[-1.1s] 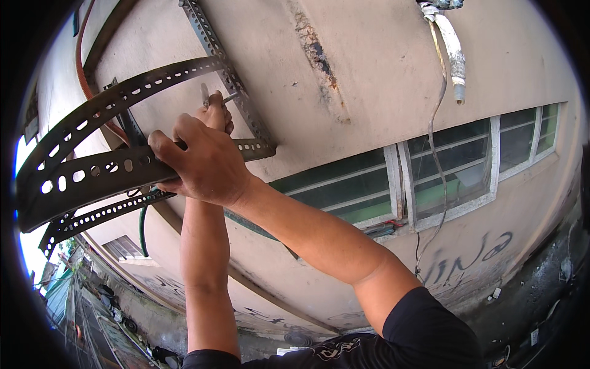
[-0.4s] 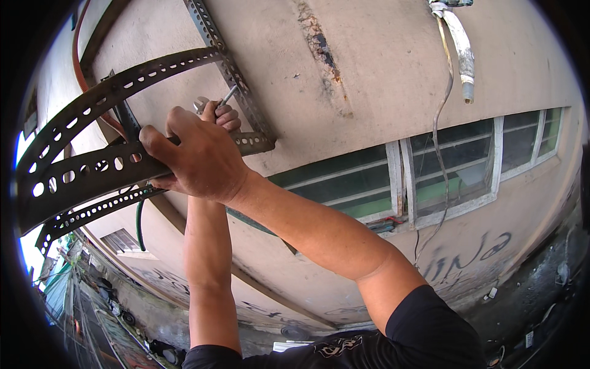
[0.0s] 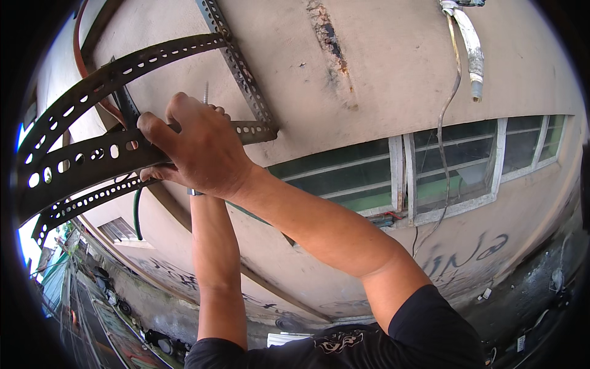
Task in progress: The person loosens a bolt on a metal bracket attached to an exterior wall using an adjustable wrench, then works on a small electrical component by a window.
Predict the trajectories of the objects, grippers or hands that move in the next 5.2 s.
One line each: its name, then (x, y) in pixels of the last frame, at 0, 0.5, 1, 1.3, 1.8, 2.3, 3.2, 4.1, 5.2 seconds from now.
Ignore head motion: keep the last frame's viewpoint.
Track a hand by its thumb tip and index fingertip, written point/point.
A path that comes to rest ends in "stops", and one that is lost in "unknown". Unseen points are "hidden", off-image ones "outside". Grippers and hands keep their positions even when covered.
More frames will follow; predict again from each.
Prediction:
adjustable wrench: (229, 160) (260, 232) (331, 255) (337, 252) (344, 234) stops
silver anchor bolt: (206, 94) (261, 203) (344, 251) (371, 246) (380, 249) (384, 252) (367, 259) (350, 302) (370, 306)
left hand: (197, 101)/(209, 105) (254, 210)/(266, 210) (337, 253)/(341, 259) (337, 256)/(336, 246) (342, 239)/(347, 227) (347, 238)/(349, 230) (354, 272)/(357, 270) (351, 304)/(351, 304) (219, 176)/(215, 168)
right hand: (154, 172)/(145, 124) (298, 167)/(308, 139) (342, 254)/(340, 254) (369, 249)/(367, 247) (380, 253)/(376, 247) (382, 260)/(380, 249) (365, 268)/(364, 258) (351, 308)/(352, 308) (369, 310)/(372, 309)

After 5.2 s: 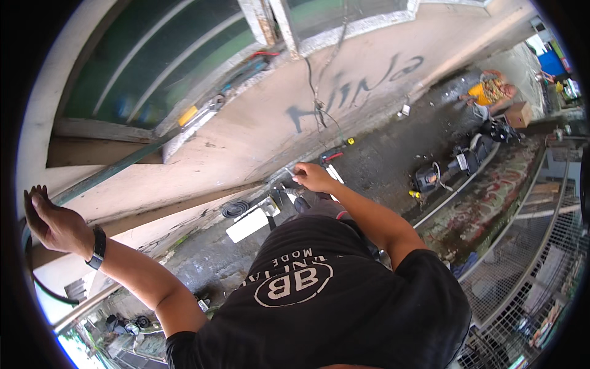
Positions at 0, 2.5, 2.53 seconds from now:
silver anchor bolt: (291, 173) (287, 54) (287, 56)
right hand: (294, 178)/(296, 174) (286, 74)/(284, 62) (286, 74)/(284, 62)

